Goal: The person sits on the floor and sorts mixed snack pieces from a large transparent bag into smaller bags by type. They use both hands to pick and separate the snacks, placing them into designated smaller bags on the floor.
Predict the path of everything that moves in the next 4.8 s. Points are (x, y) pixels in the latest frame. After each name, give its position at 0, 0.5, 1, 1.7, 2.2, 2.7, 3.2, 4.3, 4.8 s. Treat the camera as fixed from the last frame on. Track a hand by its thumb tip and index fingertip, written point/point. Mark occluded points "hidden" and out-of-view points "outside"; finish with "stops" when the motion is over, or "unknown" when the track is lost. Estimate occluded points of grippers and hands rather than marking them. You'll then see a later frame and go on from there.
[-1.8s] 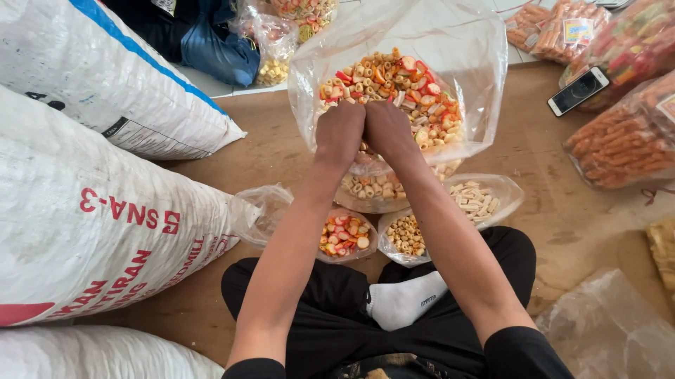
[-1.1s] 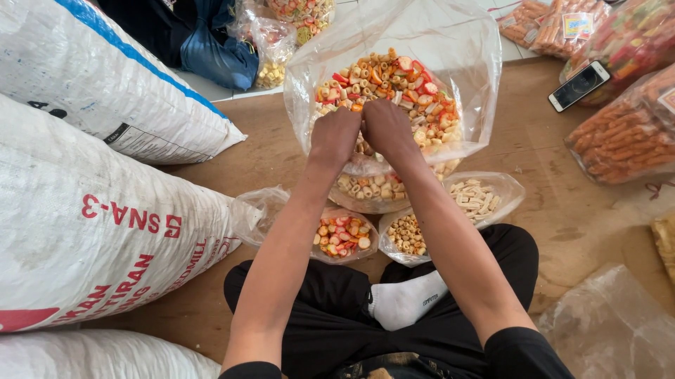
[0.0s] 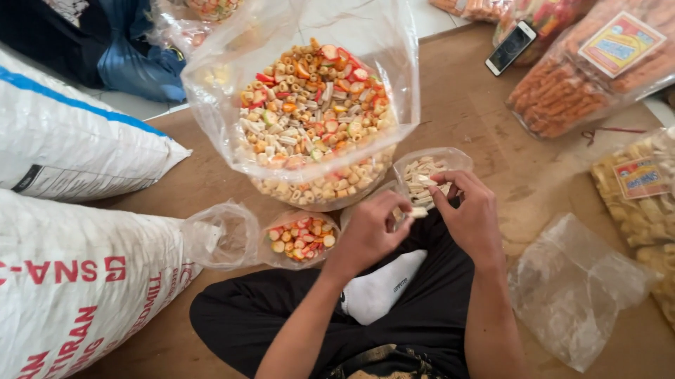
pale stick snack: (426, 181) (440, 191) hidden hidden hidden hidden hidden hidden hidden
left hand: (411, 220)/(411, 210) (426, 209)/(425, 205) (433, 200)/(431, 196) (432, 201)/(434, 187) (296, 140)/(305, 134) (287, 138)/(293, 139) (302, 145)/(294, 139) (436, 199)/(431, 198) (423, 211)/(426, 189)
right hand: (432, 188)/(434, 180) (442, 195)/(444, 191) (447, 185)/(450, 177) (454, 163)/(456, 152) (310, 122)/(303, 109) (307, 135)/(313, 134) (319, 128)/(320, 125) (448, 186)/(452, 182) (451, 176)/(452, 164)

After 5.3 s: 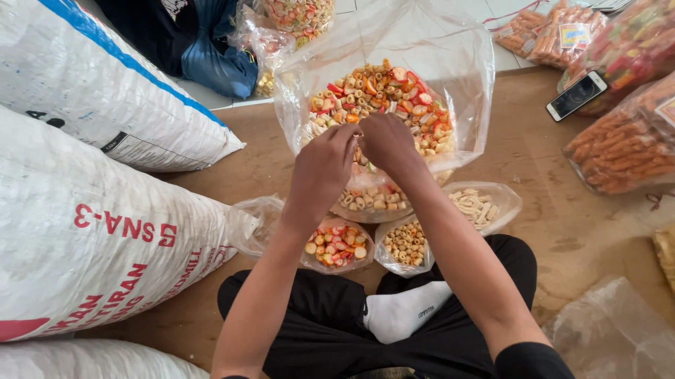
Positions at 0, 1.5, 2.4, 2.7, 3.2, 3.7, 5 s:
pale stick snack: hidden (356, 159) (442, 243) (462, 225) hidden hidden hidden
left hand: (354, 141)/(361, 133) (346, 161)/(348, 161) (444, 245)/(445, 236) (425, 237)/(429, 221) (347, 135)/(352, 132) (336, 140)/(339, 141) (405, 167)/(406, 158)
right hand: (363, 144)/(366, 140) (481, 219)/(486, 214) (437, 254)/(445, 236) (463, 232)/(468, 225) (470, 232)/(475, 221) (482, 208)/(486, 197) (442, 202)/(447, 181)

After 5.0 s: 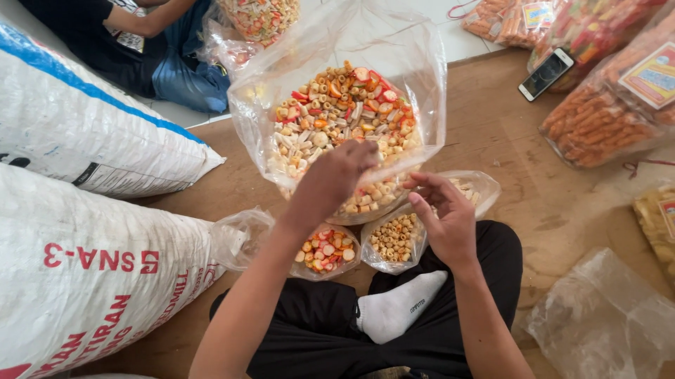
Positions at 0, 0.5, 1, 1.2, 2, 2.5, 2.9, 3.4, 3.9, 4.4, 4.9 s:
pale stick snack: hidden (445, 184) (464, 203) hidden hidden hidden hidden hidden hidden hidden hidden
pale stick snack: hidden hidden hidden hidden (430, 196) (410, 196) (440, 187) hidden hidden hidden hidden
left hand: (372, 164)/(373, 155) (367, 167)/(373, 152) (312, 160)/(312, 161) (311, 154)/(312, 157) (411, 197)/(421, 191) (407, 199)/(408, 190) (389, 173)/(403, 161) (312, 152)/(314, 150) (314, 160)/(313, 161) (321, 162)/(320, 163) (323, 141)/(323, 145)
right hand: (409, 195)/(412, 173) (453, 188)/(456, 178) (457, 203)/(462, 194) (456, 203)/(463, 193) (435, 204)/(433, 181) (423, 206)/(418, 194) (445, 191)/(449, 187) (453, 207)/(455, 200) (452, 202)/(457, 193) (448, 199)/(454, 191) (451, 197)/(455, 187)

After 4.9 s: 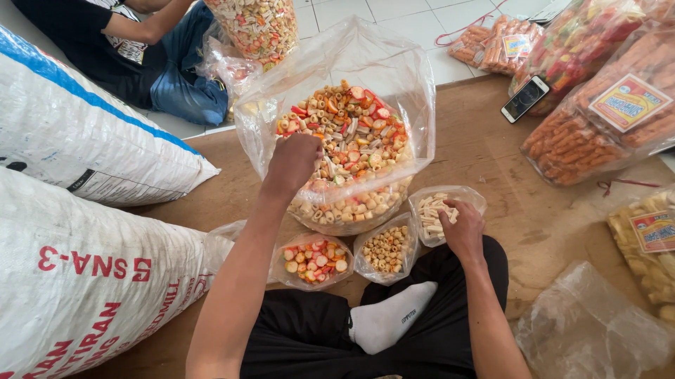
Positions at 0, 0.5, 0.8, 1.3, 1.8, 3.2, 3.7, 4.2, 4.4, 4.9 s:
pale stick snack: hidden hidden hidden hidden hidden hidden (412, 211) (442, 228) hidden hidden
left hand: (319, 156)/(319, 159) (414, 221)/(420, 218) (418, 228)/(420, 221) (355, 192)/(360, 179) (315, 183)/(322, 183) (340, 171)/(339, 165) (411, 217)/(407, 208) (299, 154)/(305, 158) (295, 161)/(299, 165) (295, 156)/(301, 159)
right hand: (441, 212)/(444, 203) (416, 229)/(412, 214) (423, 231)/(423, 219) (438, 227)/(444, 219) (442, 224)/(446, 211) (442, 214)/(447, 201) (414, 222)/(421, 205) (439, 229)/(440, 222) (439, 232)/(440, 223) (436, 225)/(441, 215)

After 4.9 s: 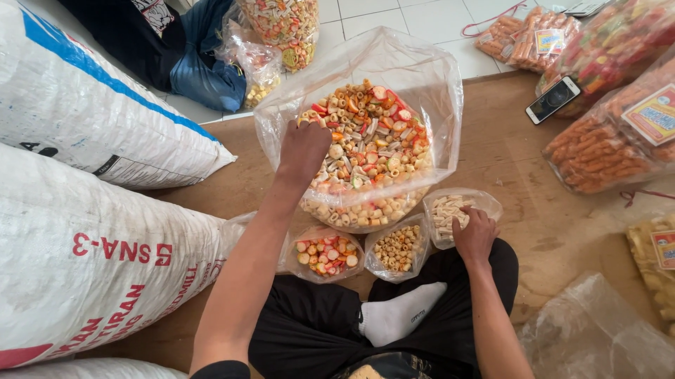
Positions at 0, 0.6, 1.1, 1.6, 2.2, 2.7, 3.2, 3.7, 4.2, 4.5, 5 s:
pale stick snack: hidden (426, 199) (446, 212) hidden hidden hidden hidden hidden hidden hidden hidden
pale stick snack: hidden hidden hidden hidden hidden hidden hidden hidden (401, 187) (440, 229) (443, 231)
pale stick snack: hidden hidden hidden hidden hidden hidden hidden hidden (418, 187) (474, 210) (466, 220)
left hand: (315, 143)/(321, 147) (426, 205)/(433, 195) (442, 216)/(444, 202) (365, 130)/(370, 124) (366, 123)/(366, 128) (337, 128)/(337, 123) (338, 134)/(338, 125) (332, 132)/(334, 122) (399, 199)/(403, 186) (433, 238)/(438, 226) (439, 237)/(442, 228)
right hand: (455, 221)/(462, 211) (432, 216)/(435, 195) (448, 217)/(454, 212) (449, 225)/(459, 215) (473, 165)/(482, 149) (390, 118)/(391, 120) (382, 112)/(381, 112) (373, 118)/(376, 105) (415, 198)/(419, 181) (466, 211)/(468, 198) (460, 220)/(463, 210)

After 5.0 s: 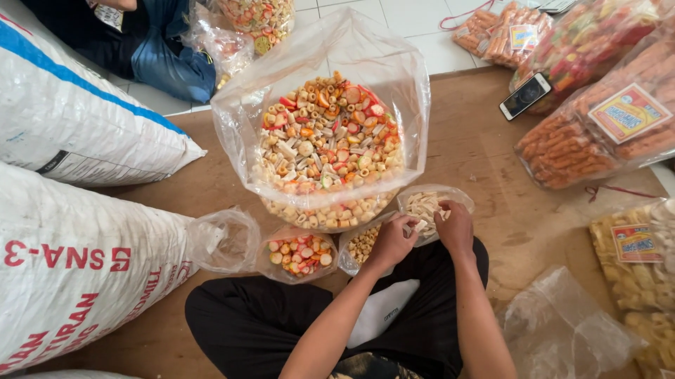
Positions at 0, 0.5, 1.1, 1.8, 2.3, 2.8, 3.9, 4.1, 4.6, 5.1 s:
pale stick snack: hidden hidden hidden hidden hidden hidden (317, 126) (328, 132) (425, 202) (414, 218)
pale stick snack: hidden hidden hidden hidden hidden hidden hidden (366, 143) (447, 203) (444, 204)
left hand: (415, 232)/(419, 222) (434, 217)/(436, 211) (436, 220)/(437, 204) (438, 225)/(444, 211) (375, 223)/(378, 224) (307, 143)/(312, 145) (321, 127)/(321, 120) (331, 133)/(329, 127) (426, 209)/(427, 197) (420, 223)/(420, 216)
right hand: (437, 214)/(440, 205) (450, 215)/(455, 206) (453, 199)/(457, 190) (437, 159)/(442, 150) (348, 149)/(344, 138) (337, 151)/(336, 147) (327, 135)/(332, 123) (367, 152)/(368, 139) (436, 201)/(436, 195) (437, 203)/(439, 197)

